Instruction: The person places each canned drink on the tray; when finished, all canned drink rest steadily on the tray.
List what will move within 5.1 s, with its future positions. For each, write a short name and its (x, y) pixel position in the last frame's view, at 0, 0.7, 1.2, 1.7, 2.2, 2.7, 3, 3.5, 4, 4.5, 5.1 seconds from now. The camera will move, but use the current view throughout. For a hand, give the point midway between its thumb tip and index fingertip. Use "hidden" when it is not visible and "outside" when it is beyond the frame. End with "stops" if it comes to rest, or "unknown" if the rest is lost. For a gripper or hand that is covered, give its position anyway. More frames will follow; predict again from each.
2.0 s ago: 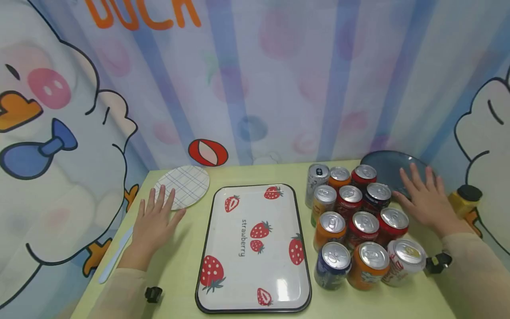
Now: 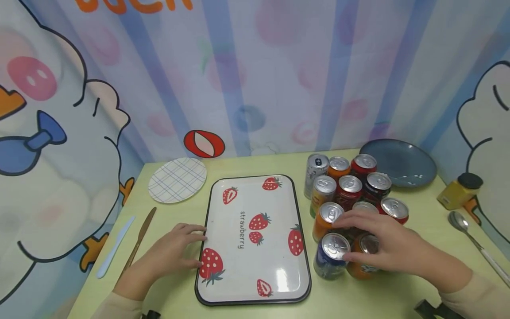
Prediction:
dark blue soda can: (331, 255) (333, 257) (321, 248) (277, 230) (241, 201) (228, 183) stops
right hand: (331, 236) (328, 246) (317, 240) (275, 221) (239, 193) (227, 174) (226, 175) (233, 175) (247, 201) (286, 222) (337, 232)

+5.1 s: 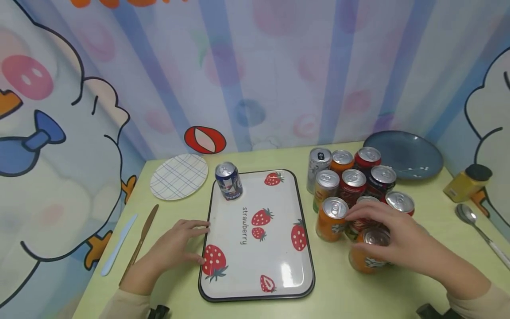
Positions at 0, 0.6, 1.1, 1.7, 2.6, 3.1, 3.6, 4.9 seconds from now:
orange Fanta can: (369, 249) (371, 250) (372, 252) (344, 250) (262, 202) (254, 181) stops
right hand: (340, 228) (364, 238) (365, 241) (339, 242) (262, 190) (252, 170) (250, 166) (298, 220)

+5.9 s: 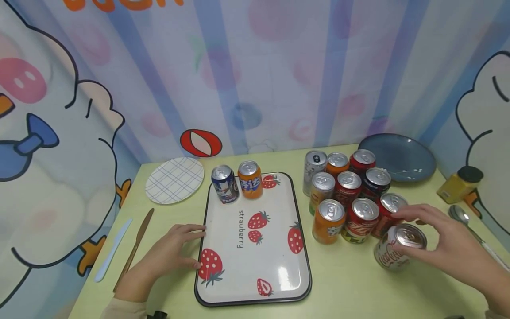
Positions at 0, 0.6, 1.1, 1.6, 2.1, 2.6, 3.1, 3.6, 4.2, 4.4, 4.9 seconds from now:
white Diet Coke can: (399, 247) (399, 247) (371, 251) (308, 244) (283, 206) (276, 182) stops
right hand: (381, 228) (389, 235) (360, 242) (306, 233) (280, 197) (271, 173) (270, 171) (268, 169) (283, 186) (294, 193) (320, 205)

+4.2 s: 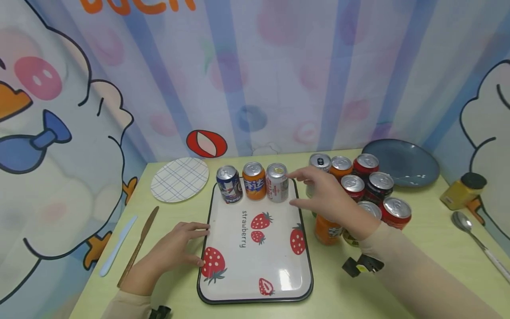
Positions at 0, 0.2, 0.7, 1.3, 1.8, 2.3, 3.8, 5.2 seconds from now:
orange Fanta can: (328, 229) (328, 229) (328, 229) (331, 221) (330, 222) (296, 217) (228, 207) (227, 207)
right hand: (287, 187) (297, 194) (323, 207) (327, 213) (325, 214) (293, 210) (228, 196) (339, 213)

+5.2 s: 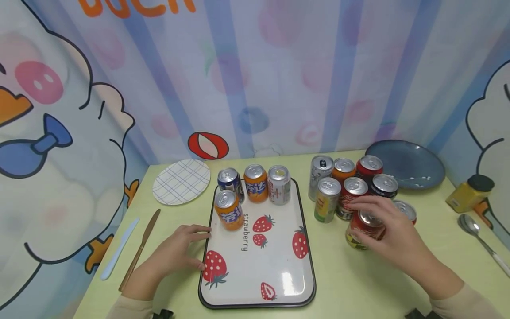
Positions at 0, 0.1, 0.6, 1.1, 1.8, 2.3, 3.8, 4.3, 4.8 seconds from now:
red Coca-Cola can with yellow band: (365, 228) (365, 228) (365, 226) (364, 227) (298, 227) (263, 210) (257, 209) stops
right hand: (342, 216) (347, 214) (359, 215) (356, 216) (294, 215) (259, 200) (294, 206) (350, 208) (385, 207)

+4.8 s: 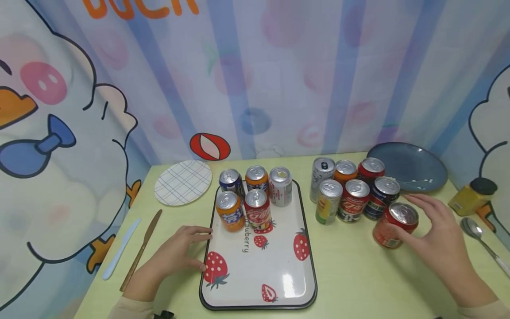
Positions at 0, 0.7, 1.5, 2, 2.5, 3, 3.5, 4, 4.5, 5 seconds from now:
red soda can: (395, 225) (393, 229) (306, 224) (285, 213) (283, 208) stops
slim silver, yellow and green can: (328, 202) (328, 202) (328, 202) (328, 202) (328, 202) (328, 202) (328, 202) (327, 205) (309, 223) (261, 238)
right hand: (387, 210) (383, 216) (302, 213) (279, 203) (278, 197) (302, 192) (325, 188) (323, 194) (305, 210) (257, 224)

